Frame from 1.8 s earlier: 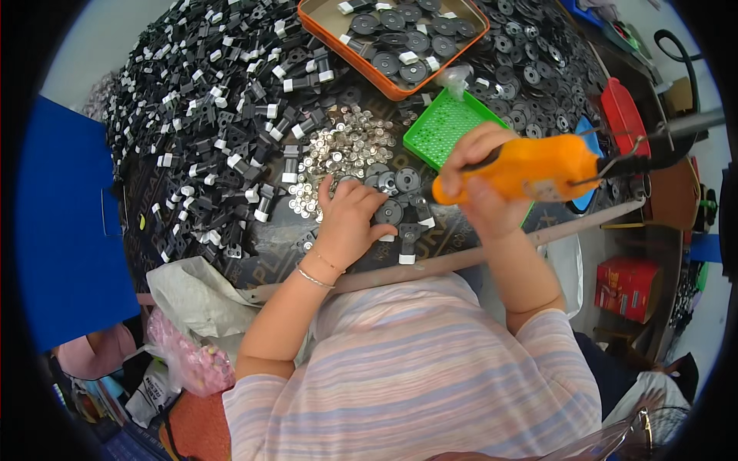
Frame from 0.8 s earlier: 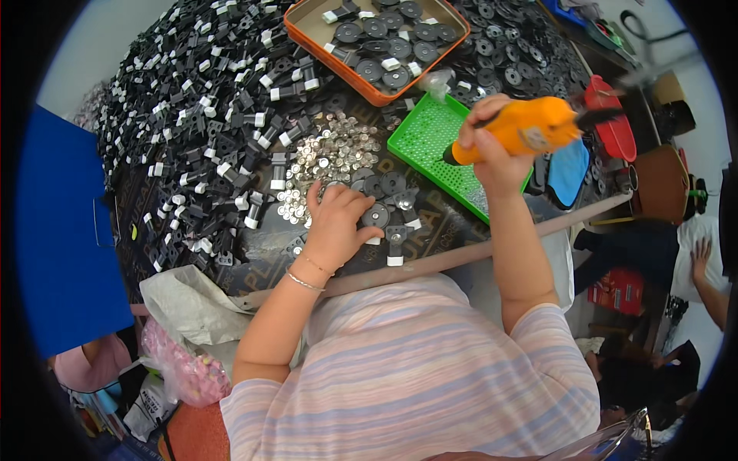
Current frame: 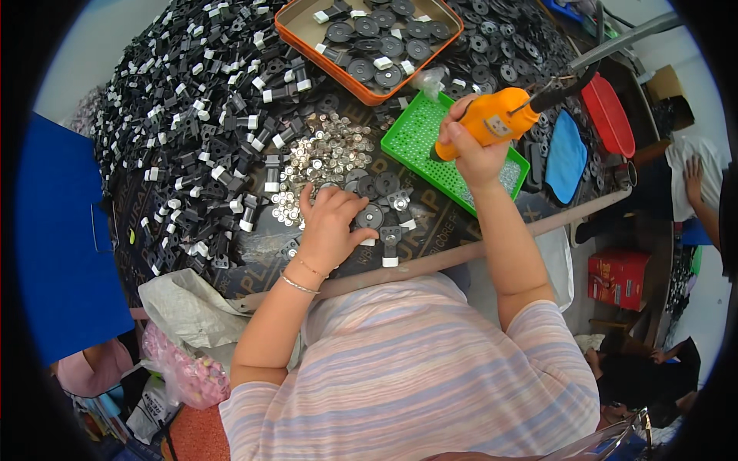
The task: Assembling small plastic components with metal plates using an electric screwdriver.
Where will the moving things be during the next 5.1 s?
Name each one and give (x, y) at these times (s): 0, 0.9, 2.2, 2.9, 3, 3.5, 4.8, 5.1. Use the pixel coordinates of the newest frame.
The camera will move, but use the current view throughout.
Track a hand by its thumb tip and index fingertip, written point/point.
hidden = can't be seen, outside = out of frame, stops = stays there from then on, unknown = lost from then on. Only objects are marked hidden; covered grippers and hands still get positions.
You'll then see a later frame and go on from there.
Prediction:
orange electric screwdriver: (491, 121) (415, 182) (483, 120) (427, 203) (425, 202) (454, 183) (436, 189) (417, 196)
right hand: (448, 126)/(459, 110) (354, 210)/(359, 191) (439, 127)/(448, 110) (367, 233)/(367, 215) (366, 232)/(366, 215) (388, 216)/(392, 186) (374, 221)/(376, 193) (363, 226)/(365, 209)

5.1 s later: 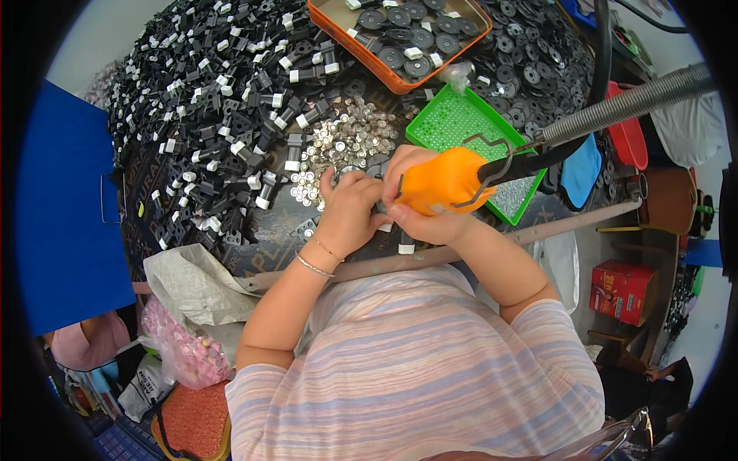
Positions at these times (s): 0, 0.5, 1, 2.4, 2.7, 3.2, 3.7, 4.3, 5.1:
orange electric screwdriver: (444, 182) (548, 134) (545, 134) (518, 117) (515, 111) (553, 136) (547, 161) (536, 162) (491, 154)
black plastic disc: (409, 171) (409, 171) (409, 171) (419, 187) (414, 182) (422, 194) stops
left hand: (384, 217)/(388, 191) (377, 221)/(382, 189) (393, 179)/(408, 158) (410, 203)/(416, 176) (405, 199)/(409, 172) (419, 212)/(419, 179) stops
right hand: (387, 208)/(392, 191) (503, 151)/(505, 123) (508, 132)/(520, 113) (472, 116)/(486, 100) (472, 110)/(483, 95) (507, 128)/(521, 110) (486, 166)/(498, 142) (477, 171)/(489, 145) (437, 173)/(442, 154)

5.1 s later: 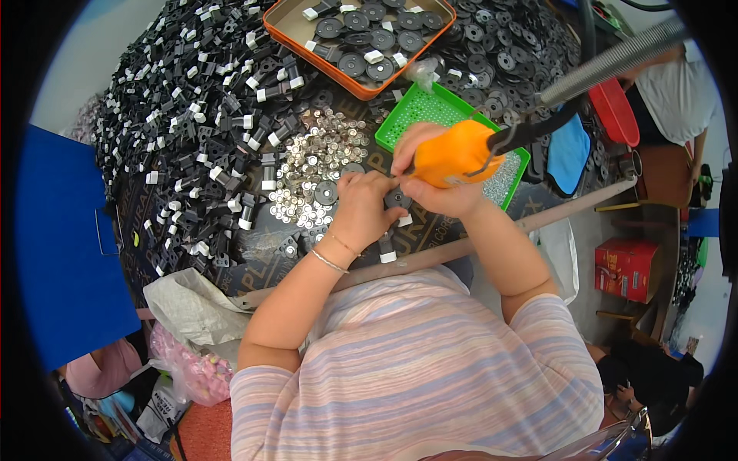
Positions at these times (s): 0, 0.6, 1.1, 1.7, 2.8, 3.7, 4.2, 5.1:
orange electric screwdriver: (457, 154) (486, 109) (481, 108) (489, 155) (491, 105) (521, 154) (481, 178) (496, 107)
left hand: (403, 214)/(396, 185) (408, 213)/(406, 183) (407, 213)/(406, 183) (410, 212)/(406, 186) (407, 213)/(405, 185) (406, 213)/(406, 184) (405, 212)/(406, 185) (349, 186)/(346, 163)
right hand: (402, 182)/(404, 162) (437, 118)/(447, 97) (433, 121)/(440, 100) (423, 179)/(430, 152) (445, 113)/(455, 94) (462, 181)/(462, 150) (414, 205)/(421, 184) (451, 113)/(461, 94)

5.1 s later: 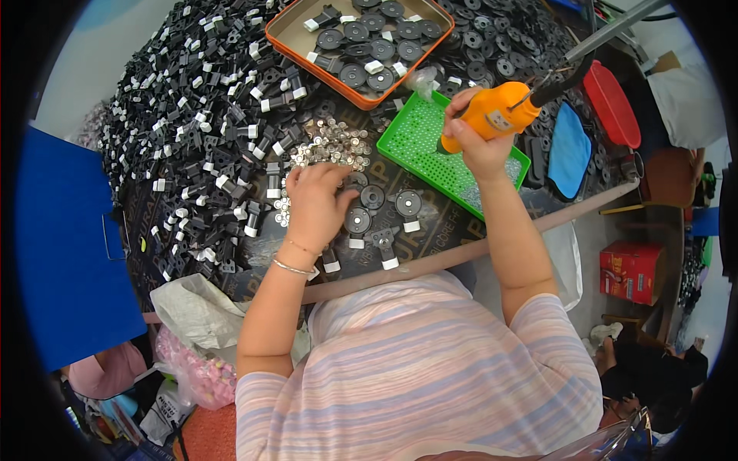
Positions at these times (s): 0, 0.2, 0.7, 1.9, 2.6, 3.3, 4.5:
orange electric screwdriver: (494, 114) (493, 113) (504, 116) (521, 183) (476, 215) (449, 220) (518, 132)
black plastic disc: (372, 197) (372, 197) (376, 196) (387, 238) (387, 240) (389, 238) (409, 229)
left hand: (352, 194)/(349, 171) (334, 190)/(333, 172) (375, 208)/(373, 187) (392, 257)/(383, 224) (393, 259)/(381, 226) (398, 255)/(385, 227) (413, 248)/(405, 220)
right hand: (449, 122)/(459, 102) (444, 124)/(460, 100) (457, 119)/(466, 101) (467, 195)/(472, 164) (413, 249)/(413, 217) (395, 252)/(395, 233) (476, 136)/(486, 119)

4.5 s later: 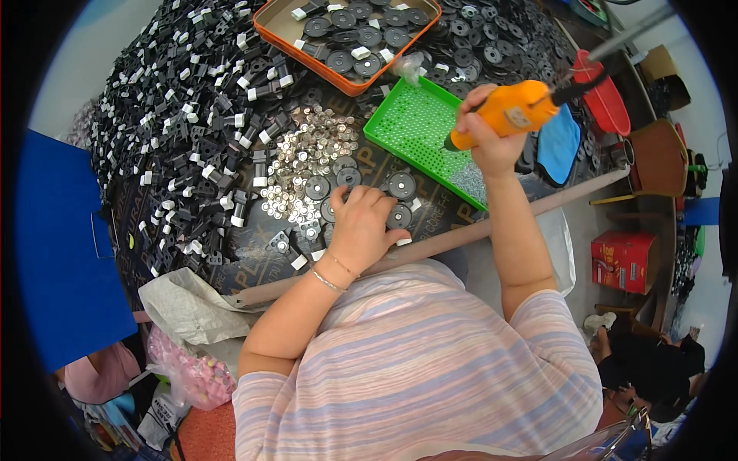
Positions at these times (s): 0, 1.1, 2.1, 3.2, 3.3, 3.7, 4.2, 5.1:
orange electric screwdriver: (507, 113) (466, 182) (507, 113) (482, 197) (478, 202) (501, 192) (518, 199) (519, 211)
left hand: (402, 234)/(394, 206) (404, 231)/(396, 208) (404, 236)/(391, 206) (402, 234)/(393, 206) (401, 234)/(393, 206) (407, 236)/(397, 205) (394, 228)/(391, 223) (398, 232)/(389, 222)
right hand: (465, 117)/(474, 100) (398, 213)/(402, 189) (461, 117)/(473, 99) (420, 232)/(420, 203) (415, 236)/(415, 208) (443, 222)/(443, 190) (463, 229)/(460, 192) (458, 243)/(457, 203)

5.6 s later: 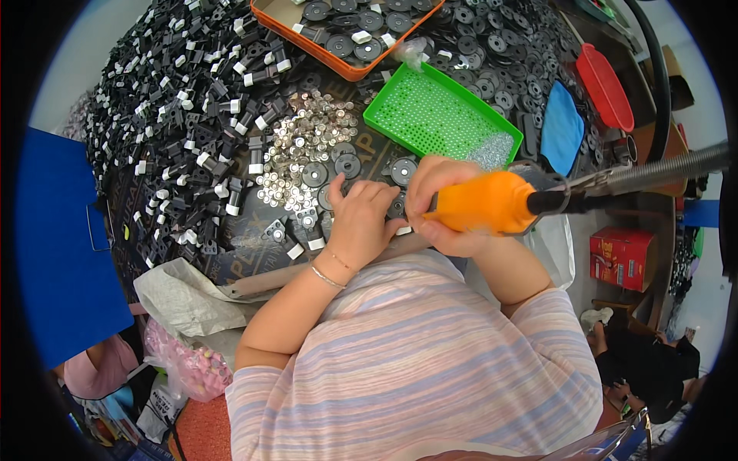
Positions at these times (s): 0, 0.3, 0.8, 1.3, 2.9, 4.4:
orange electric screwdriver: (484, 204) (477, 203) (523, 106) (517, 103) (476, 138) (471, 165)
black plastic disc: (397, 205) (395, 206) (398, 197) (362, 184) stops
black plastic disc: (315, 174) (315, 174) (315, 174) (315, 174) (314, 176) (354, 217)
left hand: (399, 223)/(396, 193) (401, 220)/(398, 194) (403, 217)/(395, 183) (342, 232)/(319, 195) (325, 186)/(321, 162) (370, 233)/(357, 202)
right hand: (412, 227)/(415, 208) (415, 241)/(416, 219) (481, 103)/(494, 85) (474, 103)/(488, 85) (429, 158)/(431, 128) (415, 193)/(413, 157)

